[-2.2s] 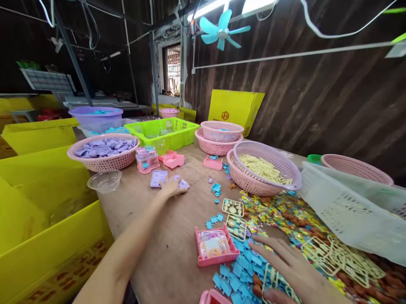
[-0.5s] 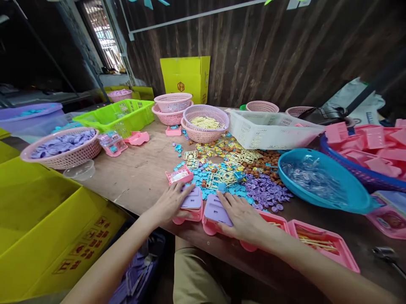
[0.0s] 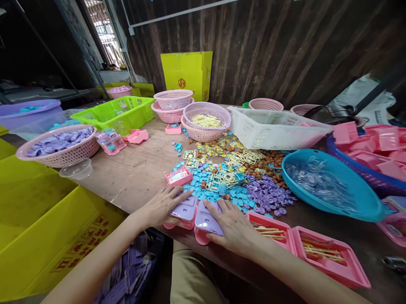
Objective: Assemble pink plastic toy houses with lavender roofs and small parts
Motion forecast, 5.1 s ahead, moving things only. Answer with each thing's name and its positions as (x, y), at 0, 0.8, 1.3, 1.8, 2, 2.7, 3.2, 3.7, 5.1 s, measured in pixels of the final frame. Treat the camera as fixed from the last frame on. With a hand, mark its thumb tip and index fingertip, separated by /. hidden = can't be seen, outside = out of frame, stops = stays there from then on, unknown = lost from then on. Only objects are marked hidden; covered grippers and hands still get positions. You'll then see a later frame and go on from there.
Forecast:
lavender roof panel: (209, 218) (209, 220) (207, 216) (218, 215) (218, 215) hidden hidden hidden hidden
bunch of lavender roof panels: hidden hidden hidden hidden hidden hidden (158, 276) (155, 274) (161, 162)
left hand: (182, 223)/(192, 192) (193, 228)/(194, 197) (192, 212)/(195, 197) (141, 240)/(127, 226) (115, 298)/(101, 291) (141, 292)/(134, 272) (141, 285)/(139, 273) (137, 284)/(135, 277) (140, 175)/(119, 172)
right hand: (207, 234)/(204, 201) (206, 231)/(203, 203) (204, 228)/(203, 200) (182, 259)/(178, 232) (152, 283)/(143, 271) (145, 261)/(147, 255) (150, 267)/(149, 260) (144, 255)/(147, 251) unknown

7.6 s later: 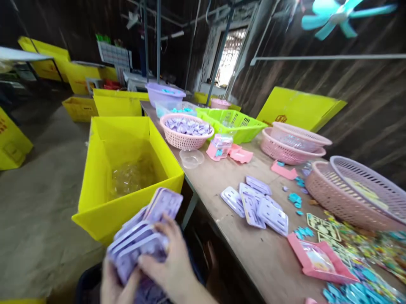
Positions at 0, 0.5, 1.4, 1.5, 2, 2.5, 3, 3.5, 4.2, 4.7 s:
bunch of lavender roof panels: (143, 236) (239, 183) (277, 205) stops
bunch of lavender roof panels: hidden hidden hidden hidden (158, 274) (132, 290) (194, 191) (265, 187) (260, 185) (260, 185)
left hand: (140, 263)/(126, 248) (241, 183)/(222, 172) (154, 269)/(150, 257) (154, 266)/(152, 257) (143, 274)/(145, 265) outside/(108, 293) (193, 210)/(163, 193) (269, 194)/(267, 175) outside unknown
right hand: (136, 269)/(148, 232) (248, 177)/(258, 168) (168, 259)/(162, 254) (166, 257)/(162, 251) (172, 263)/(166, 261) (154, 290)/(157, 274) (213, 191)/(212, 174) (286, 193)/(282, 192) unknown

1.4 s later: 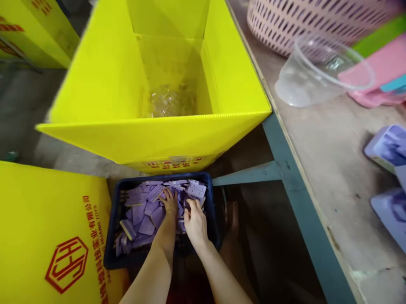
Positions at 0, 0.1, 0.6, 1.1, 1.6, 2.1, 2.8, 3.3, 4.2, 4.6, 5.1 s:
bunch of lavender roof panels: hidden hidden (177, 212) (150, 219) hidden outside outside stops
left hand: (175, 203)/(174, 192) (176, 200)/(175, 191) (166, 203)/(169, 196) (134, 230)/(129, 212) unknown
right hand: (189, 213)/(184, 204) (189, 210)/(185, 201) (193, 218)/(188, 212) (169, 235)/(176, 219) unknown

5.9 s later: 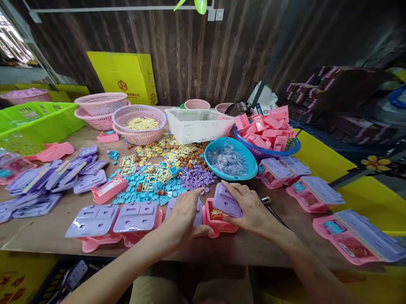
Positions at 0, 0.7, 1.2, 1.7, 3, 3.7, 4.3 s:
lavender roof panel: (227, 201) (220, 213) (220, 214) (220, 210) stops
pink toy house body: (220, 220) (220, 220) (220, 220) (213, 233) (215, 226) stops
clear plastic window piece: hidden hidden hidden hidden hidden (273, 192) (255, 208)
left hand: (212, 225)/(205, 191) (210, 220)/(211, 192) (209, 214)/(214, 196) (209, 227)/(205, 193) (225, 159)/(222, 155) (235, 183)/(244, 185) (235, 197)/(237, 195)
right hand: (222, 214)/(218, 181) (218, 227)/(208, 198) (226, 226)/(213, 203) (221, 226)/(213, 196) (235, 160)/(232, 160) (260, 181)/(258, 184) (252, 198)/(250, 198)

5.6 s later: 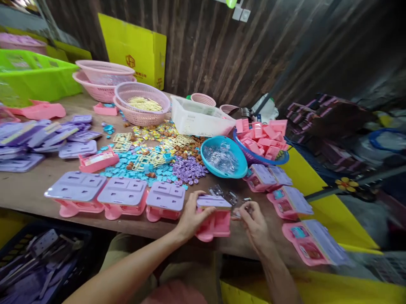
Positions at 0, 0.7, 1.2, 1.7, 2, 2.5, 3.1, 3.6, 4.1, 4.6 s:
lavender roof panel: (166, 196) (166, 196) (166, 196) (166, 196) (176, 193) (176, 196) (177, 195) (183, 198) (184, 205) (184, 205)
lavender roof panel: (214, 202) (213, 201) (214, 204) (223, 216) stops
pink toy house body: (123, 209) (123, 209) (123, 209) (123, 209) (123, 209) (123, 209) (123, 209) (123, 209) (126, 209) (130, 217)
pink toy house body: (163, 213) (163, 213) (163, 213) (163, 213) (172, 212) (173, 217) (174, 219) (179, 219) (173, 220) (173, 220)
clear plastic window piece: (238, 213) (233, 213) (232, 230) (231, 244) stops
clear plastic window piece: (232, 198) (232, 198) (232, 198) (234, 195) (240, 196) (204, 212) (194, 210) (193, 229) stops
clear plastic window piece: (217, 191) (217, 191) (217, 191) (217, 191) (217, 191) (217, 191) (217, 191) (217, 191) (214, 191) (152, 208)
left hand: (212, 208)/(206, 195) (210, 202)/(206, 199) (212, 210)/(208, 200) (186, 219)/(194, 194) (171, 207)/(182, 184) (179, 205)/(184, 191) (177, 206)/(185, 194) (179, 214)/(188, 201) (121, 204)/(138, 181) (131, 201)/(140, 189)
right hand: (241, 207)/(246, 208) (236, 214)/(230, 209) (247, 214)/(237, 208) (235, 199)/(229, 193) (234, 194)/(238, 198) (205, 210)/(206, 201) (196, 208)/(195, 202) (217, 191)/(218, 192) (213, 181)/(218, 187) (153, 202)/(153, 199)

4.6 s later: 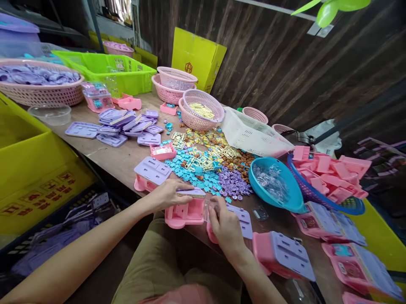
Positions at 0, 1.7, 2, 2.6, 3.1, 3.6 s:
clear plastic window piece: (207, 211) (201, 224) (201, 224) (201, 224) (201, 224) hidden
clear plastic window piece: (261, 214) hidden (241, 190) (166, 175) (167, 174) hidden
left hand: (192, 198)/(196, 189) (147, 177)/(163, 160) (152, 174)/(154, 162) (145, 168)/(148, 164) stops
right hand: (212, 207)/(209, 203) (261, 204)/(264, 207) (235, 190)/(236, 194) (167, 172)/(166, 170) (170, 173)/(171, 169) unknown

